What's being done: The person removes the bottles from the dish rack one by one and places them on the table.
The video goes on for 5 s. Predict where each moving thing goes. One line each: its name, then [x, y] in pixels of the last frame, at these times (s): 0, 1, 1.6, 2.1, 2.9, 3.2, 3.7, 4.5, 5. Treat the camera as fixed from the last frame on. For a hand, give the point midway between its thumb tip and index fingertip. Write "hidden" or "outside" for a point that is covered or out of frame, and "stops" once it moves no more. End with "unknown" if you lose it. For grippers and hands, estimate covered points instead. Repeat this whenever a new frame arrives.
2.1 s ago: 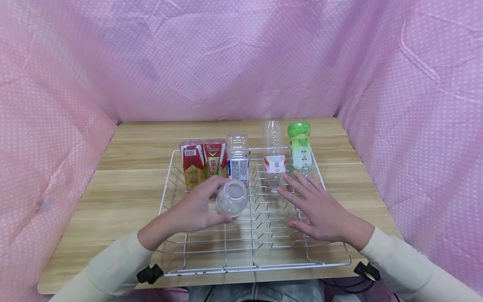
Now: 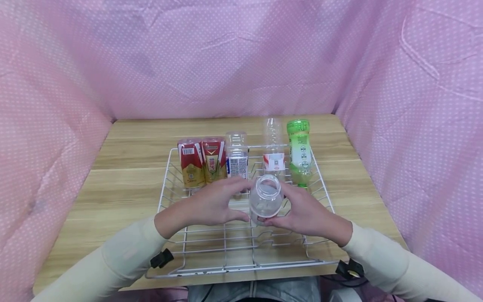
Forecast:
clear bottle with white and red label: [266, 200] [284, 193] [307, 181] [320, 180] [342, 168] [347, 166] [351, 167] [342, 180] [338, 181]
left hand: [254, 205] [232, 203] [226, 198] [212, 178] [207, 176] [207, 175] [205, 175] [210, 171] [210, 167]
right hand: [260, 207] [278, 198] [304, 190] [318, 186] [339, 173] [346, 170] [351, 170] [339, 184] [337, 186]

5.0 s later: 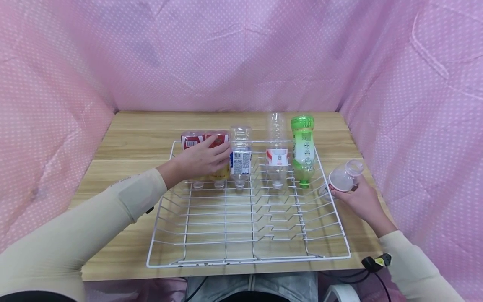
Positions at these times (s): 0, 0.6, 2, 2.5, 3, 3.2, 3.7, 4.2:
red and gold labeled tea bottle: [218, 156] [218, 156] [218, 156] [217, 157] [217, 160] [217, 160] [221, 162] [226, 165]
left hand: [213, 161] [213, 160] [214, 164] [213, 164] [213, 165] [213, 165] [217, 164] [222, 167]
right hand: [339, 184] [342, 190] [331, 199] [326, 204] stops

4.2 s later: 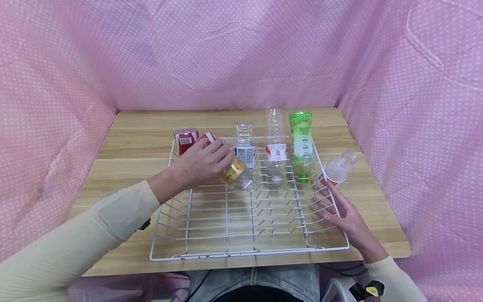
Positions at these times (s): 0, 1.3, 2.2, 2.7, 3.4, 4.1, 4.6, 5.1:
red and gold labeled tea bottle: [225, 160] [236, 176] [247, 181] [259, 186] [273, 197] [279, 196] [297, 189] [314, 183]
left hand: [221, 163] [239, 180] [247, 183] [258, 186] [271, 201] [266, 198] [259, 199] [259, 199]
right hand: [325, 198] [324, 201] [310, 198] [296, 197] [273, 201] [281, 197] [300, 192] [318, 187]

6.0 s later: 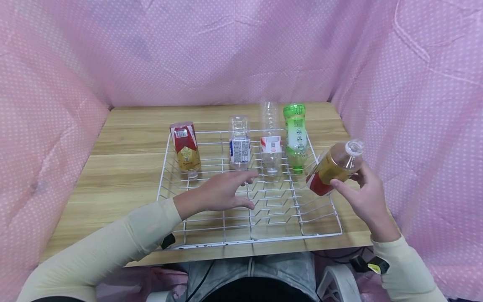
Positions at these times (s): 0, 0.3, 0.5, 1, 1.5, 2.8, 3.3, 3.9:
red and gold labeled tea bottle: [334, 169] [340, 168] [342, 168] [354, 167] [353, 169] [340, 180] stops
left hand: [256, 192] [256, 192] [255, 192] [253, 193] [248, 195] [185, 153] [185, 155] [187, 159]
right hand: [338, 170] [343, 169] [347, 169] [356, 168] [355, 171] [344, 183] stops

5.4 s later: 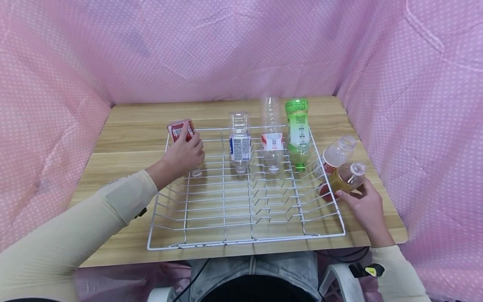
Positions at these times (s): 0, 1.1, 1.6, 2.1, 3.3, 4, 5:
red and gold labeled tea bottle with barcode: [188, 147] [191, 147] [193, 149] [192, 149] [214, 162] [228, 167] [250, 168]
left hand: [186, 158] [189, 155] [190, 156] [192, 156] [218, 166] [232, 169] [256, 168]
right hand: [345, 184] [344, 183] [346, 182] [348, 181] [369, 169] [352, 164] [327, 165]

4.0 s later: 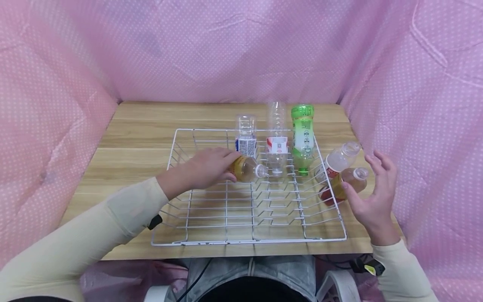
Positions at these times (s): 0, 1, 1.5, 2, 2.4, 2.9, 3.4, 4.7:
red and gold labeled tea bottle with barcode: [235, 167] [258, 169] [266, 170] [279, 177] [284, 179] [307, 180] [361, 179] [376, 194]
left hand: [239, 169] [262, 169] [266, 169] [278, 174] [283, 175] [279, 175] [263, 174] [251, 173]
right hand: [356, 169] [332, 168] [313, 172] [299, 174] [291, 179] [311, 183] [368, 177] [382, 194]

